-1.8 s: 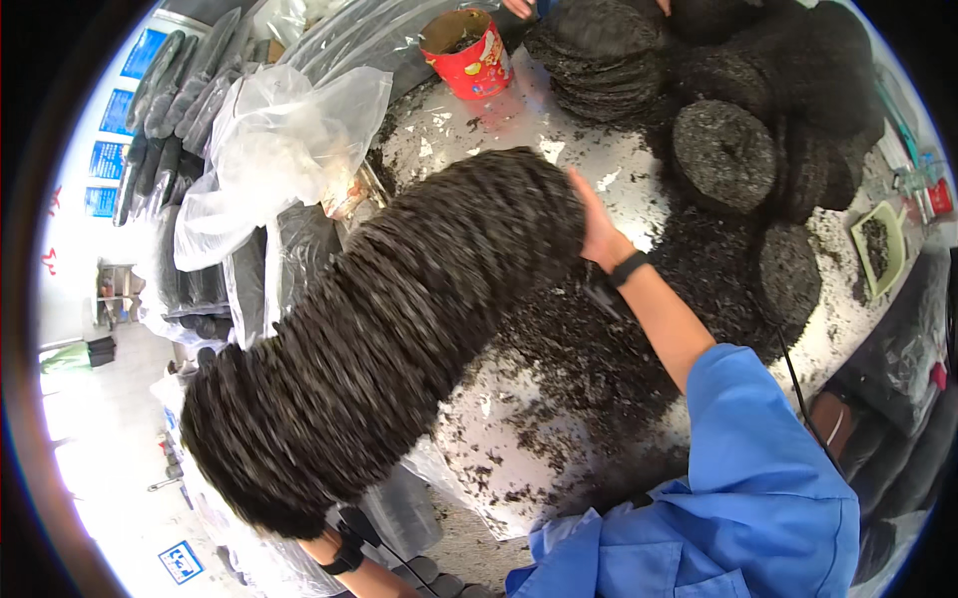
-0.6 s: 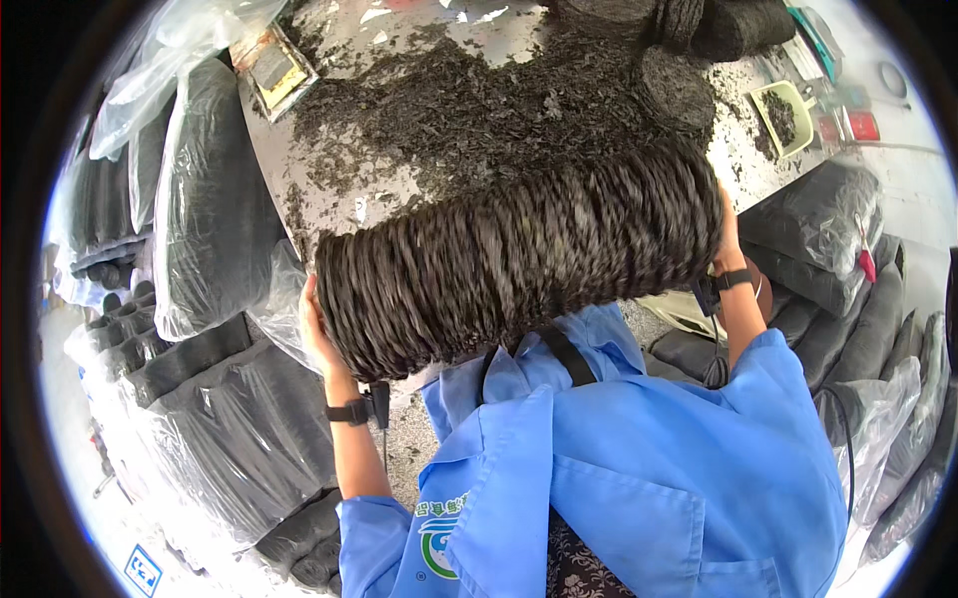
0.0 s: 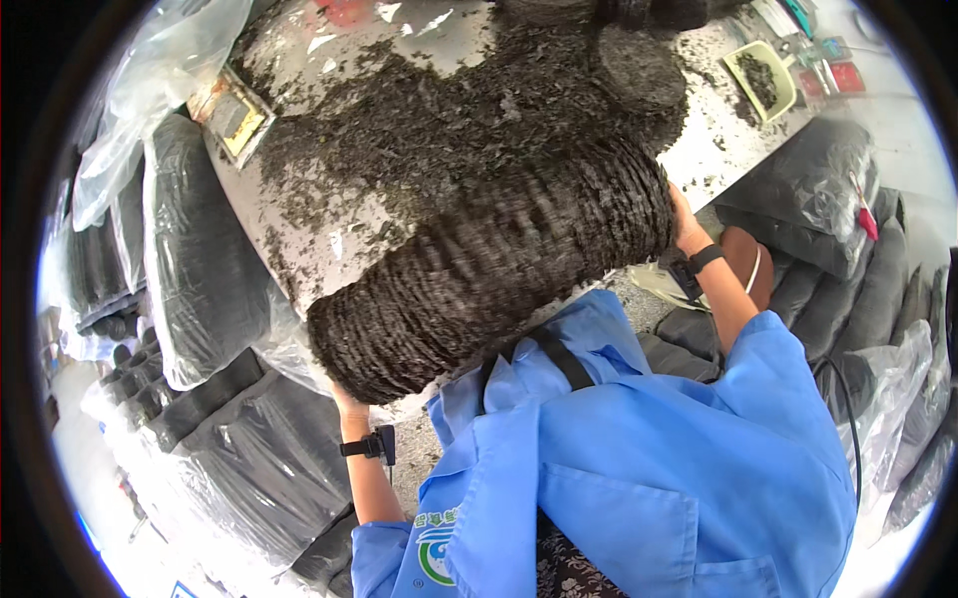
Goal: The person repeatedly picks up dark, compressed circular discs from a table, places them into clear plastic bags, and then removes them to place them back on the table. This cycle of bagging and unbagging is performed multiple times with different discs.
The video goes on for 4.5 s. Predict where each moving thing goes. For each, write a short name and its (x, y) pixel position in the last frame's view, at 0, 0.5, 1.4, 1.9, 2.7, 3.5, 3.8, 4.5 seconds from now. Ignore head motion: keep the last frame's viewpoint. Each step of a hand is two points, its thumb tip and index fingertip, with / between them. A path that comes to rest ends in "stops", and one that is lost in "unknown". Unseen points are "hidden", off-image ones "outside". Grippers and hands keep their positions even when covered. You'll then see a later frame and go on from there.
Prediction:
long stack of dark seaweed discs: (491, 269) (498, 266) (742, 457) (674, 566) (683, 540) (709, 540) (698, 529) (718, 554)
left hand: (326, 362)/(340, 343) (351, 351)/(364, 329) (749, 521)/(766, 460) (729, 530)/(720, 528) (715, 497)/(705, 502) (716, 518)/(727, 507) (705, 514)/(721, 500) (717, 556)/(715, 548)
right hand: (666, 179)/(651, 170) (646, 207)/(632, 203) unknown

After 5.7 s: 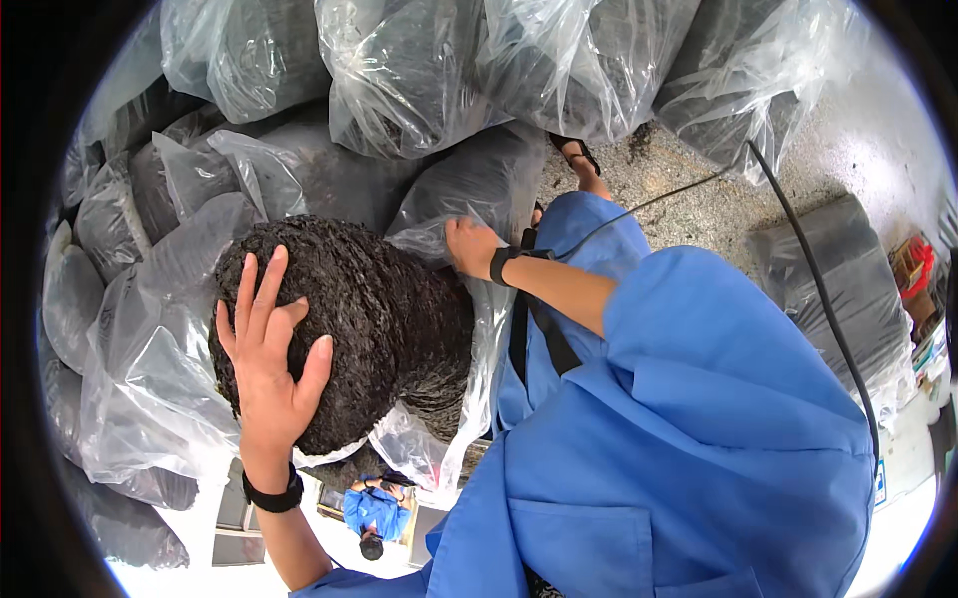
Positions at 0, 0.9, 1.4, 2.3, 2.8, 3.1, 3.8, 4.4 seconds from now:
long stack of dark seaweed discs: (341, 332) (342, 323) (352, 356) (421, 298) (381, 334) (375, 338) (411, 324) (406, 317)
large clear plastic bag: (457, 321) (422, 382) (399, 248) (385, 321) (367, 382) (373, 363) (393, 361) (392, 362)
left hand: (314, 335)/(297, 312) (392, 336)/(369, 258) (422, 350)/(388, 293) (463, 255)/(432, 220) (413, 313)/(396, 279) (433, 359)/(432, 345) (462, 314)/(443, 279) (464, 285)/(435, 249)
right hand: (458, 247)/(461, 235) (393, 204)/(399, 230) (329, 276)/(349, 263) (359, 367)/(346, 353) (384, 383)/(328, 397) (361, 386)/(359, 361) (386, 531)/(394, 479) (367, 495)/(373, 453)

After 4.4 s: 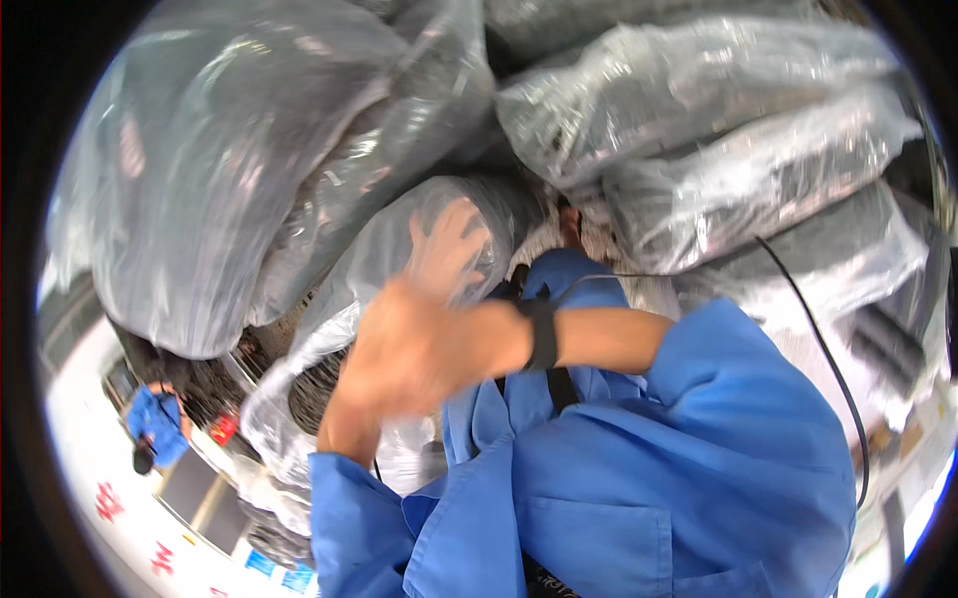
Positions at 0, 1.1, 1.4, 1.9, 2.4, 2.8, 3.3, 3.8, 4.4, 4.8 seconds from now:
long stack of dark seaweed discs: (412, 269) (302, 344) (302, 344) (302, 344) (302, 344) (302, 344) (302, 344) hidden hidden hidden
large clear plastic bag: (382, 299) (370, 236) (333, 280) (347, 296) (391, 264) (384, 210) (397, 229) (397, 229) hidden hidden
left hand: (491, 286)/(489, 241) (252, 384)/(250, 383) (242, 413)/(250, 404) (248, 404)/(248, 401) (236, 403)/(238, 411) (228, 380)/(225, 377) (231, 394)/(227, 377) (305, 454)/(306, 453) (206, 403)/(207, 404) (183, 356)/(187, 373)
right hand: (354, 431)/(390, 386) (255, 409)/(251, 405) (302, 392)/(287, 390) (317, 383)/(296, 376) (564, 228)/(585, 105) (612, 43)/(611, 44) (342, 240)/(272, 213) (203, 446)/(195, 447) (191, 354)/(192, 329) (201, 347)/(205, 337)

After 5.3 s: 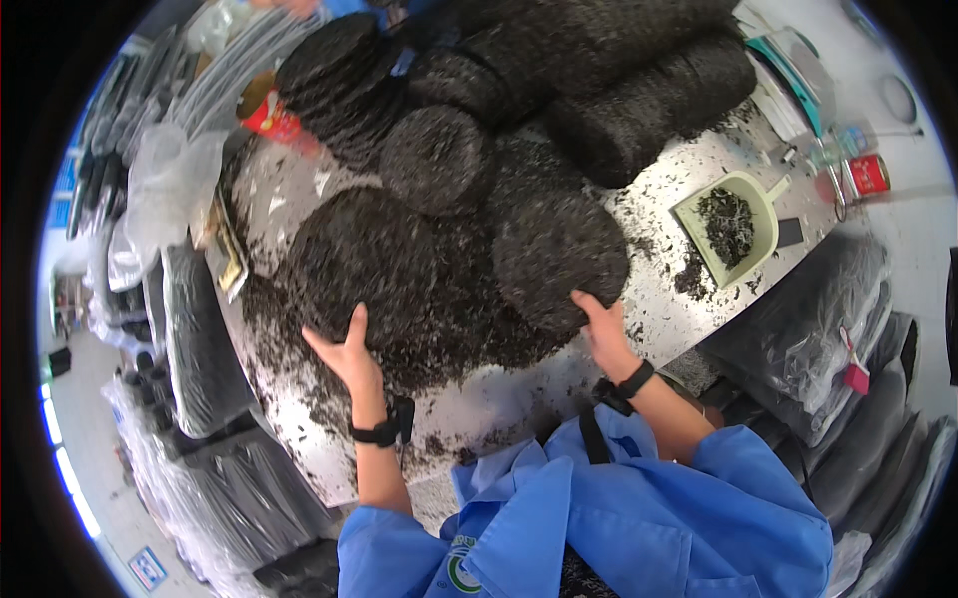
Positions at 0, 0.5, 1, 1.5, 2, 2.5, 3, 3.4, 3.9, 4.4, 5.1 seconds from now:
short stack of dark seaweed discs: (362, 266) (476, 429) (457, 416) (463, 412) hidden hidden hidden hidden hidden hidden hidden
thin stack of dark seaweed discs: (560, 262) (453, 393) (443, 395) (449, 389) hidden hidden hidden hidden hidden hidden hidden
thick stack of dark seaweed discs: (437, 160) (437, 160) (434, 163) (362, 316) (443, 436) (448, 452) (436, 448) (443, 440) (436, 464) (436, 464) (437, 439)
dark round seaweed disc: hidden hidden hidden hidden hidden hidden hidden (428, 475) (406, 499) (341, 446) (346, 528)
left hand: (355, 308)/(306, 322) (433, 414)/(447, 404) (441, 428)/(394, 408) (444, 408)/(400, 393) (411, 437)/(407, 409) (425, 455)/(399, 441) (467, 489)/(454, 469) (429, 446)/(389, 429) (374, 436)/(381, 410) (344, 447)/(345, 426) (374, 451)/(367, 436)
right hand: (575, 295)/(586, 281) (500, 446)/(482, 424) (454, 158)/(504, 142) (438, 341)/(413, 288) (504, 471)/(489, 441) (499, 454)/(496, 378) (482, 425)/(484, 354) (506, 468)/(472, 437) (493, 447)/(468, 431) (449, 468)/(436, 405) (491, 441)/(482, 422)

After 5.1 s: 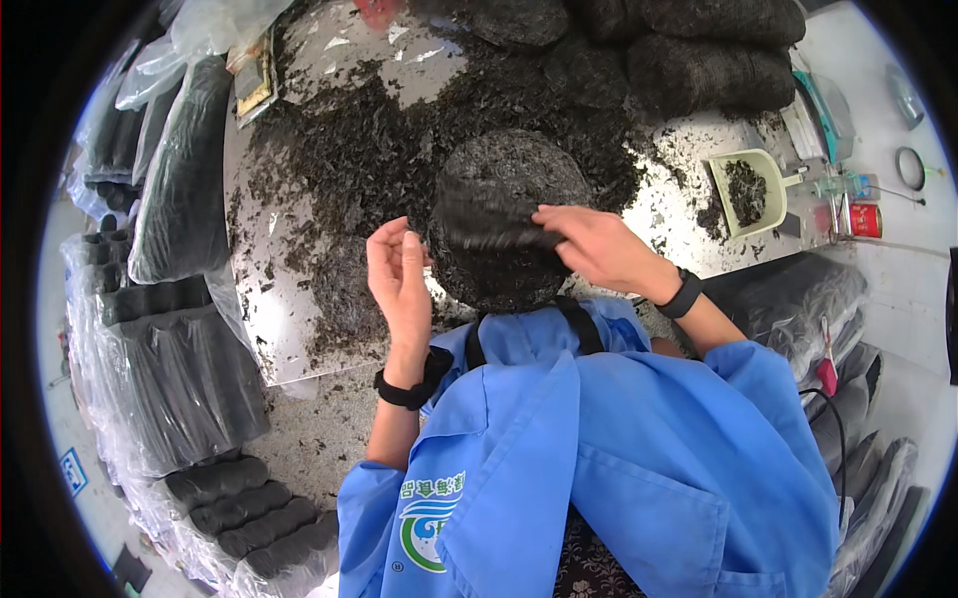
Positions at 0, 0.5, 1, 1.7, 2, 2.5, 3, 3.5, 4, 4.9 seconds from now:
thick stack of dark seaweed discs: (509, 221) (473, 196) (505, 225) (498, 216) (501, 210) (501, 197) (489, 180) (467, 185) (478, 208) (498, 243)
dark round seaweed disc: hidden hidden hidden hidden hidden hidden (498, 137) (628, 113) (480, 183) (500, 240)
left hand: (408, 237)/(402, 222) (421, 234)/(409, 213) (357, 276)/(342, 265) (448, 226)/(455, 218) (501, 275)/(456, 202) (467, 245)/(458, 196) (459, 234)/(446, 186) (419, 239)/(428, 212) (468, 289)/(412, 217) (341, 281)/(303, 268)
right hand: (565, 244)/(559, 222) (568, 186)/(547, 173) (540, 279)/(530, 246) (574, 247)/(571, 209) (526, 301)/(521, 222) (560, 220)/(555, 201) (545, 235)/(542, 196) (685, 145)/(690, 123) (560, 192)/(557, 155) (435, 367)/(434, 325)

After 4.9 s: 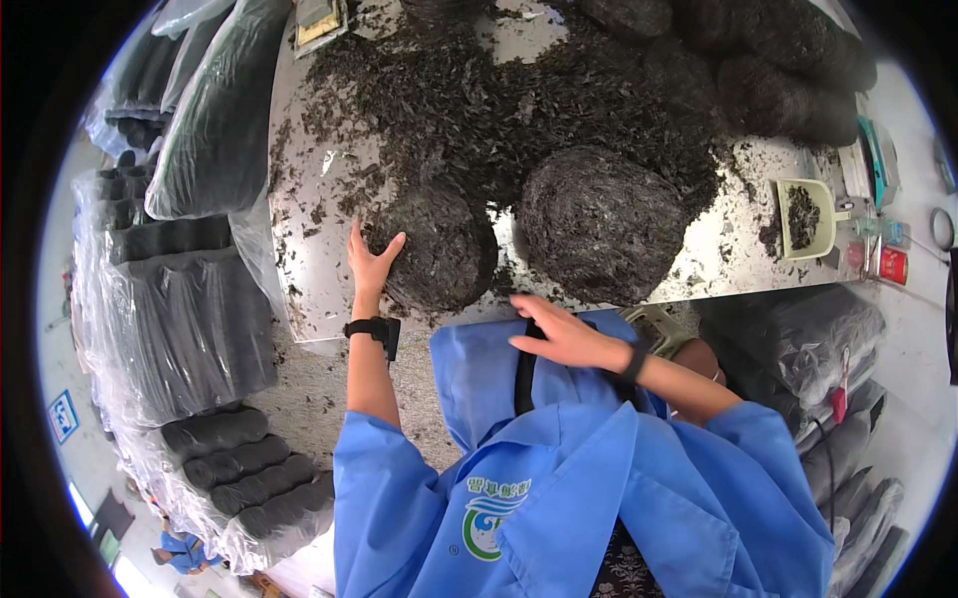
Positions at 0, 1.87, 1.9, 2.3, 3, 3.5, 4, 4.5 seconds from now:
thick stack of dark seaweed discs: (599, 224) (604, 211) (615, 216) (577, 216) (571, 225) (630, 200) (627, 203) (581, 218)
dark round seaweed disc: (434, 248) (639, 278) stops
dark round seaweed disc: hidden (682, 187) (663, 191) (742, 177) (721, 172) (663, 174) (671, 172) (720, 174)
left hand: (402, 238)/(356, 219) (578, 248)/(538, 205) (589, 254)/(540, 206) (514, 266)/(508, 227) (499, 273)/(507, 233) (610, 256)/(563, 195) (623, 259)/(563, 199) (508, 261)/(525, 220)
right hand: (516, 344)/(515, 299) (705, 239)/(715, 211) (691, 247)/(702, 217) (797, 211)/(796, 192) (769, 203)/(786, 176) (652, 284)/(663, 238) (656, 299)/(675, 227) (774, 199)/(783, 175)

